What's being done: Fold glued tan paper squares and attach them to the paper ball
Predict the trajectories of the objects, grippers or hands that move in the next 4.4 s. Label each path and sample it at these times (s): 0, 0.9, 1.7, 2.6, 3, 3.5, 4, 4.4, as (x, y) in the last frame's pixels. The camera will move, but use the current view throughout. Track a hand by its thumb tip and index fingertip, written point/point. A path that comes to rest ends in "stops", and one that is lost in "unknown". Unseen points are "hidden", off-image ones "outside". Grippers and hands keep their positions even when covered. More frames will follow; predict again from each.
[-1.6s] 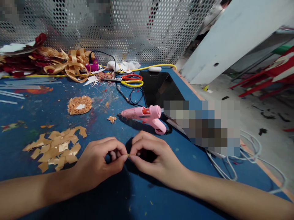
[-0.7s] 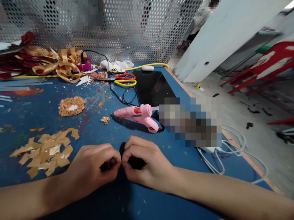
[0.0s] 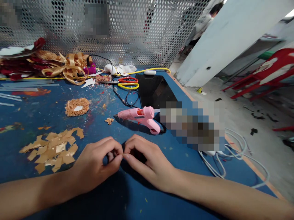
pink hot glue gun: (140, 116) (140, 116) (139, 116) (133, 111) (142, 95) (160, 115) (159, 122) (158, 123)
small folded tan paper piece: (123, 155) (111, 121) hidden hidden hidden hidden hidden hidden
left hand: (118, 154)/(120, 159) (110, 123)/(111, 124) (108, 128)/(112, 125) (102, 127)/(99, 124) (99, 125)/(101, 125) (88, 116)/(91, 119) (76, 131)/(78, 129) (74, 128)/(73, 132)
right hand: (126, 155)/(128, 159) (123, 161)/(129, 167) (145, 121)/(157, 112) (137, 120)/(142, 120) (145, 107)/(156, 108) (139, 129)/(147, 133) (142, 133)/(145, 135) (141, 135)/(146, 137)

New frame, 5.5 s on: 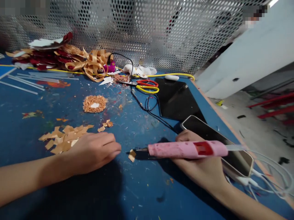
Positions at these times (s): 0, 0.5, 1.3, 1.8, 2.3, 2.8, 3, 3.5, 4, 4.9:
pink hot glue gun: (186, 150) (178, 159) (177, 157) (177, 128) (158, 124) (156, 128) (155, 137) (159, 126) (159, 124) (160, 124)
small tan paper square: (132, 155) (133, 154) (133, 153) (133, 154) (133, 155) (135, 153) (135, 152) (135, 151) (135, 151) (149, 153)
left hand: (118, 148)/(117, 152) (120, 170)/(129, 159) (119, 167)/(130, 158) (119, 167)/(129, 158) (118, 168)/(125, 163) (117, 166)/(131, 157) (118, 167)/(132, 155) (124, 174)/(135, 152) (131, 153)/(134, 154) (146, 149)/(144, 152)
right hand: (168, 148)/(177, 151) (171, 154)/(172, 155) (174, 144)/(173, 152) (170, 128)/(183, 134) (154, 129)/(154, 129) (157, 134)/(161, 124) (159, 140)/(165, 129) (159, 135)/(162, 134) (159, 133)/(165, 124) (150, 166)/(145, 158)

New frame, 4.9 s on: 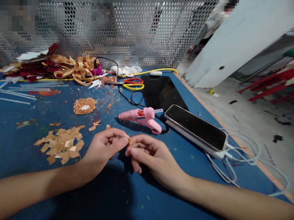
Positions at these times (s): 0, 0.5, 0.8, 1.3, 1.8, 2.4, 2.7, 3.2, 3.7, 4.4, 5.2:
small tan paper square: (130, 141) (131, 149) (130, 151) (130, 153) (131, 161) (130, 158) (131, 158) (131, 158) (132, 154) (131, 153) hidden
left hand: (128, 138)/(128, 142) (126, 150)/(129, 148) (125, 150)/(127, 153) (125, 152)/(128, 155) (124, 158)/(127, 162) (125, 157)/(127, 160) (125, 156)/(128, 159) (126, 157)/(126, 160) (124, 154)/(128, 157) (124, 153)/(128, 153) (95, 121)/(95, 124)
right hand: (130, 150)/(127, 146) (133, 151)/(135, 155) (133, 152)/(133, 156) (134, 152)/(134, 158) (136, 162)/(134, 165) (136, 160)/(134, 163) (136, 160)/(136, 165) (135, 159)/(136, 165) (135, 154)/(138, 149) (133, 153)/(140, 154) (132, 156)/(134, 158)

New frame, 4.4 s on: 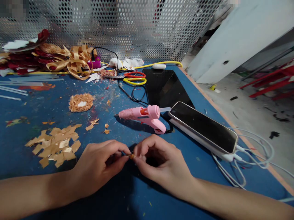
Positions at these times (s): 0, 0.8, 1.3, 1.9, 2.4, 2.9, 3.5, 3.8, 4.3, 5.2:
pink hot glue gun: (143, 115) (143, 115) (143, 115) (142, 117) (162, 118) (157, 133) (156, 160) (151, 156) (149, 158) (154, 159)
frilly tan paper ball: (81, 103) (81, 103) (81, 103) (82, 105) (86, 109) (88, 110) (106, 135) stops
left hand: (124, 156)/(129, 156) (92, 120)/(93, 123) (82, 110)/(86, 111) (76, 103)/(74, 101) (79, 109)/(75, 103) (83, 110)/(79, 99) (104, 136)/(95, 127) (106, 140)/(97, 129) stops
right hand: (134, 158)/(142, 158) (133, 160)/(135, 163) (135, 159)/(137, 164) (142, 130)/(149, 118) (151, 129)/(154, 134) (148, 134)/(150, 132) (148, 142)/(151, 148) (147, 142)/(148, 141) (151, 143)/(149, 143) (153, 138)/(148, 139)

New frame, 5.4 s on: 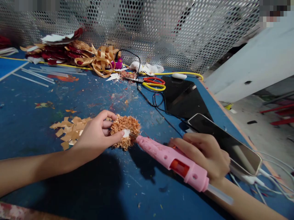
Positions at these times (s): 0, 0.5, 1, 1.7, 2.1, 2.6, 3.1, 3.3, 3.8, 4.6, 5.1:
pink hot glue gun: (173, 161) (173, 161) (173, 162) (173, 161) (171, 163) (167, 167) (190, 157) (173, 132) (159, 122) stops
frilly tan paper ball: (125, 132) (126, 134) (125, 133) (126, 135) (126, 135) (126, 134) (121, 121) (117, 113) (122, 120) (127, 138) (128, 139)
left hand: (126, 134)/(117, 122) (126, 134)/(118, 124) (125, 135)/(116, 122) (125, 133)/(118, 124) (125, 135)/(118, 125) (125, 134)/(117, 124) (120, 123)/(109, 114) (113, 113)/(102, 104) (118, 120)/(104, 109) (129, 136)/(115, 128) (129, 138)/(116, 129)
right hand: (181, 142)/(171, 144) (178, 144)/(170, 143) (178, 143)/(168, 143) (179, 144)/(171, 143) (177, 147)/(168, 145) (174, 145)/(168, 149) (179, 141)/(176, 141) (186, 132)/(178, 125) (127, 149)/(128, 140) (150, 139)/(146, 132) (151, 137)/(152, 137)

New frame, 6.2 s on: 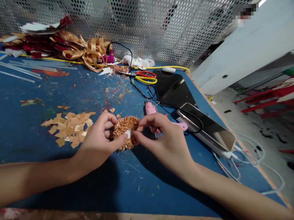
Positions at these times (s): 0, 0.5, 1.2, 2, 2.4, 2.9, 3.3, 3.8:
frilly tan paper ball: (127, 133) (130, 137) (132, 161) (121, 130) (122, 132) (131, 148) (124, 136) (117, 126)
small folded tan paper piece: (112, 111) (112, 111) (112, 111) (112, 111) (112, 111) (112, 111) (117, 100) (124, 119)
small folded tan paper piece: (119, 116) (119, 116) (115, 116) (129, 127) (129, 129) hidden hidden hidden
left hand: (128, 133)/(116, 126) (129, 140)/(118, 131) (127, 163)/(121, 151) (123, 131)/(111, 129) (125, 137)/(110, 136) (127, 156)/(118, 148) (124, 138)/(110, 137) (122, 125)/(111, 124)
right hand: (138, 131)/(139, 128) (156, 123)/(163, 126) (119, 115)/(118, 118) (134, 127)/(133, 131) (136, 127)/(137, 132) (115, 107)/(112, 109) (121, 101)/(118, 103) (130, 119)/(125, 121)

